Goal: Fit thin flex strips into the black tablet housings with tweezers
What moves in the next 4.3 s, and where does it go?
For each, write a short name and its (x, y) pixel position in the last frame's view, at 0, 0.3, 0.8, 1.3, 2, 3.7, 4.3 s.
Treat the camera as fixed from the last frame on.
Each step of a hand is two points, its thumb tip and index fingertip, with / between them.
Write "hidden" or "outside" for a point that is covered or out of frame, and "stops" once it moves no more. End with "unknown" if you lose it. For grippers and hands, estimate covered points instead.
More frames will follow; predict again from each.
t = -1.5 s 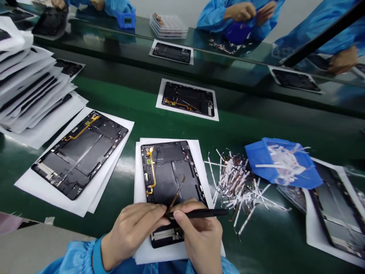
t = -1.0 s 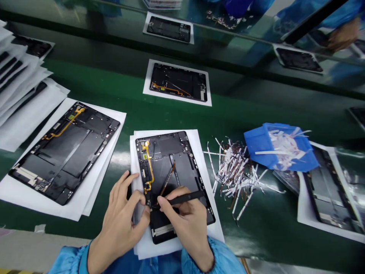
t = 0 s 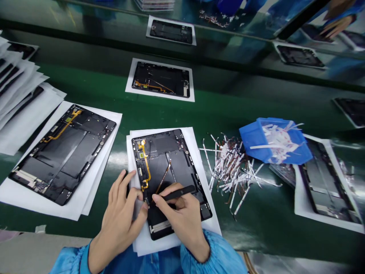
black tweezers: (177, 193) (174, 193) (188, 212) (152, 205) (180, 235) (176, 222) (180, 178)
thin copper flex strip: (163, 177) (163, 178) (137, 228) (135, 223) (156, 232) (149, 186) (155, 187)
left hand: (140, 201)/(141, 199) (140, 200)/(141, 199) (139, 214)/(151, 200) (133, 234)/(141, 226) (150, 224)/(159, 228) (126, 238)/(136, 176) (135, 241)/(148, 205)
right hand: (154, 194)/(160, 197) (153, 193)/(159, 196) (169, 203)/(162, 209) (147, 201)/(147, 203) (158, 220)/(158, 227) (165, 203)/(153, 192) (160, 171)/(156, 171)

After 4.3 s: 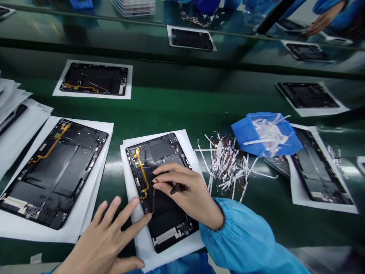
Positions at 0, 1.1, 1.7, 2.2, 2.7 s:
black tweezers: (177, 188) (173, 179) (164, 173) (162, 173) (171, 162)
thin copper flex strip: (154, 198) (157, 191) (155, 188) (157, 191) (155, 188)
left hand: (139, 258)/(149, 217) (143, 243)/(155, 208) (141, 230)/(155, 209) (146, 231)/(155, 209) (153, 215)/(155, 183)
right hand: (156, 182)/(152, 183) (157, 178)/(156, 177) (157, 170)/(154, 170) (157, 170)/(154, 170) (166, 162)/(162, 161)

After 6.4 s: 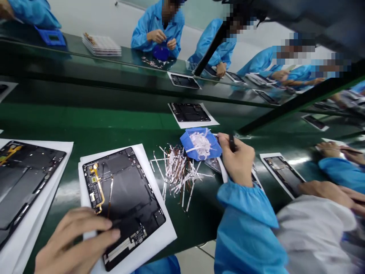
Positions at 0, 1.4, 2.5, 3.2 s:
black tweezers: (232, 142) (152, 193) hidden (155, 171)
thin copper flex strip: (110, 196) (110, 196) (110, 196) (113, 210)
left hand: (103, 221)/(116, 219) (124, 172)/(123, 171) (113, 163)/(117, 152) (96, 153)/(96, 154)
right hand: (219, 137)/(215, 137) (149, 188)/(142, 183) (138, 190)/(122, 182) (153, 162)/(145, 155)

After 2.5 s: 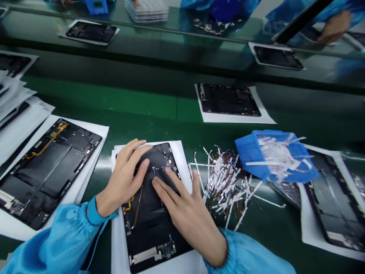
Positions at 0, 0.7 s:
black tablet housing on white sheet: (155, 205) (164, 224)
thin copper flex strip: (138, 207) (152, 248)
left hand: (146, 159)/(151, 146) (131, 149)/(130, 149)
right hand: (172, 198)/(153, 182) (200, 171)/(191, 160)

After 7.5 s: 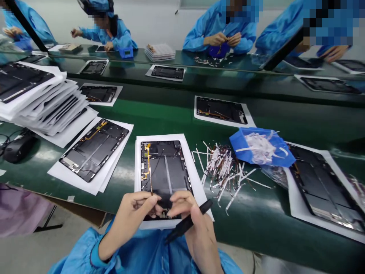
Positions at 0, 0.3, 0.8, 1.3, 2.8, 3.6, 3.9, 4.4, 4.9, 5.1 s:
black tweezers: (189, 221) (177, 212) (176, 210) (182, 207) (170, 185) (167, 183) (170, 181) (171, 168) (147, 190) (148, 192)
thin copper flex strip: (152, 185) (150, 183) (153, 193) (163, 189) (157, 170) (156, 170) (128, 200) (127, 196) (133, 203) (133, 202)
left hand: (158, 196)/(163, 205) (155, 195)/(158, 208) (153, 218)/(155, 210) (148, 208)/(151, 201) (140, 187)/(140, 190) (140, 187)/(142, 188) (137, 192)/(145, 183) (120, 203)/(128, 203) (133, 206)/(142, 205) (132, 204)/(138, 204)
right hand: (192, 203)/(169, 215) (161, 212)/(164, 212) (163, 209)/(167, 207) (168, 202)/(174, 204) (153, 180)/(155, 183) (152, 180)/(156, 182) (154, 177)/(158, 177) (162, 163)/(161, 165) (144, 190)/(145, 188) (149, 187)/(144, 189)

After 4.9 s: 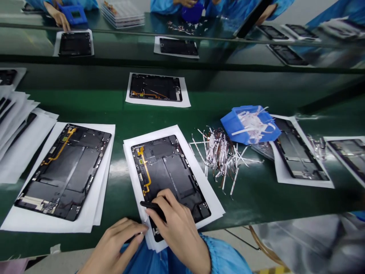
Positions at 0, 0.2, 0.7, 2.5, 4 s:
black tweezers: (154, 209) (156, 213) (149, 215) (165, 250) (176, 260)
thin copper flex strip: (141, 231) (141, 228) (139, 227) (151, 236) (150, 240)
left hand: (142, 235)/(152, 228) (140, 232)/(147, 227) (137, 232)/(137, 227) (146, 238)/(150, 219) (135, 239)/(145, 224)
right hand: (150, 209)/(150, 207) (156, 206)/(150, 211) (154, 209)/(148, 212) (165, 228)/(153, 225) (175, 242)/(154, 239)

